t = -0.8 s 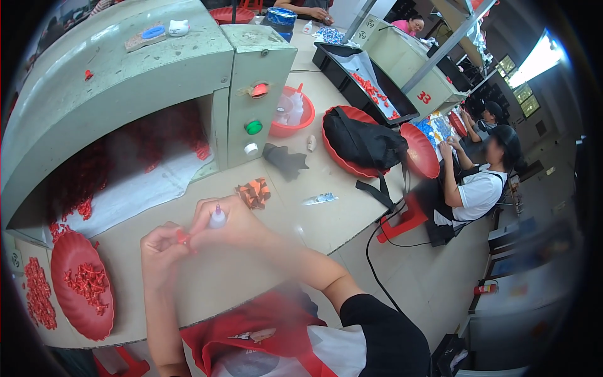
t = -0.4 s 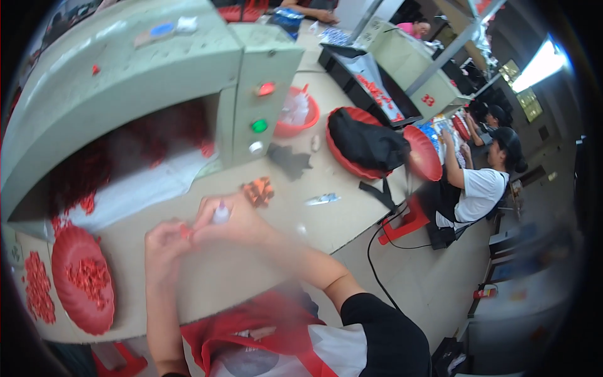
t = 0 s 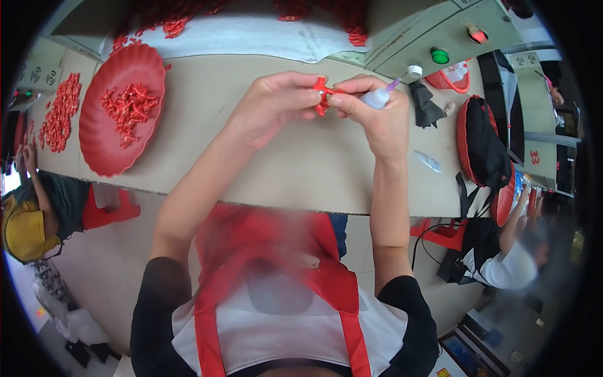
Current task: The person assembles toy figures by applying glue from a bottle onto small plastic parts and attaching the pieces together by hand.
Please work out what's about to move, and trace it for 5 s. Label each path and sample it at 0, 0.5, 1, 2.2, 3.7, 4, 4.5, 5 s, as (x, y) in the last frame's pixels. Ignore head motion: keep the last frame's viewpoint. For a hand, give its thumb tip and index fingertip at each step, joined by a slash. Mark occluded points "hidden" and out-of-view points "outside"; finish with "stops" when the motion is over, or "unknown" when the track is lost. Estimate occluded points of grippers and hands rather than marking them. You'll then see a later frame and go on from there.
red toy figure: (321, 95) (318, 96) (316, 95) (298, 84) (310, 83) (311, 80) (300, 71) (300, 73)
glue bottle with purple nozzle: (376, 98) (377, 100) (371, 99) (377, 90) (398, 95) (379, 89) (363, 127) (359, 125)
left hand: (312, 92)/(321, 84) (309, 91)/(320, 85) (301, 83)/(317, 91) (281, 79)/(306, 76) (304, 79)/(316, 72) (313, 91)/(312, 69) (307, 85)/(299, 65) (306, 85)/(299, 64)
right hand: (334, 97)/(337, 89) (339, 95)/(336, 90) (336, 92)/(336, 84) (375, 94)/(380, 91) (376, 97)/(380, 80) (367, 97)/(381, 67) (337, 122)/(359, 99) (335, 119)/(353, 98)

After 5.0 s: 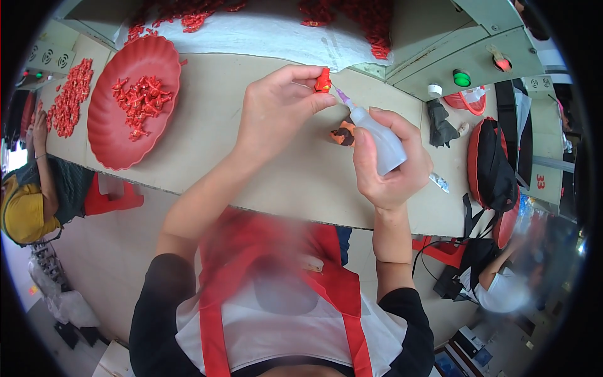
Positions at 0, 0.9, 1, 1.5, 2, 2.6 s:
red toy figure: (323, 82) (325, 83) (324, 82) (254, 26) (327, 82) (331, 90)
glue bottle with purple nozzle: (380, 142) (378, 144) (378, 143) (313, 110) (393, 117) (380, 126)
small red plastic toy limb: hidden hidden hidden (292, 108) (355, 92) (342, 103)
left hand: (329, 96)/(322, 73) (330, 99)/(324, 77) (329, 98)/(324, 78) (259, 36)/(255, 24) (328, 95)/(325, 72) (324, 96)/(334, 81)
right hand: (355, 134)/(376, 115) (355, 136)/(375, 118) (356, 134)/(376, 116) (303, 117)/(310, 107) (363, 100)/(365, 86) (346, 109)/(354, 102)

